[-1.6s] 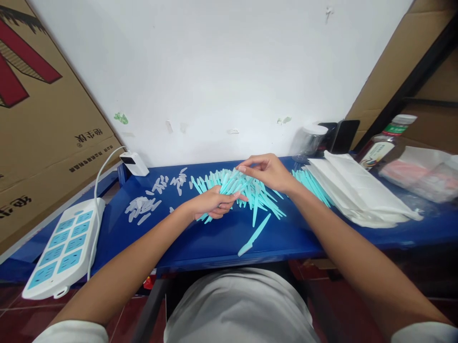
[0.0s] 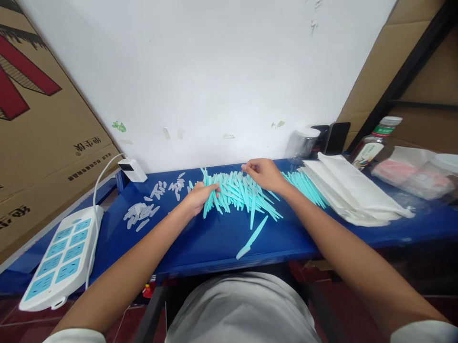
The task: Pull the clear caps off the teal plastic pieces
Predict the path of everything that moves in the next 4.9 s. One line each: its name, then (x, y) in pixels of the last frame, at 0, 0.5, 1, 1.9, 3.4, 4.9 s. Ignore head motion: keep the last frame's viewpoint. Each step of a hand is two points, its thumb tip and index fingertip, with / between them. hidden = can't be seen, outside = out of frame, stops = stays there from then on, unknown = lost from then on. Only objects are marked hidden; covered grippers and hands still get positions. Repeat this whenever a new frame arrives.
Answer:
bunch of teal plastic pieces: hidden (219, 197) (221, 212) (223, 206) (225, 199) (224, 198)
teal plastic piece: hidden hidden (203, 227) (203, 229) (211, 179) (194, 196)
right hand: (243, 166)/(247, 175) (232, 198)/(241, 198) (237, 226)/(237, 215) (236, 218)/(238, 211) (238, 208)/(239, 196) (235, 201)/(249, 199)

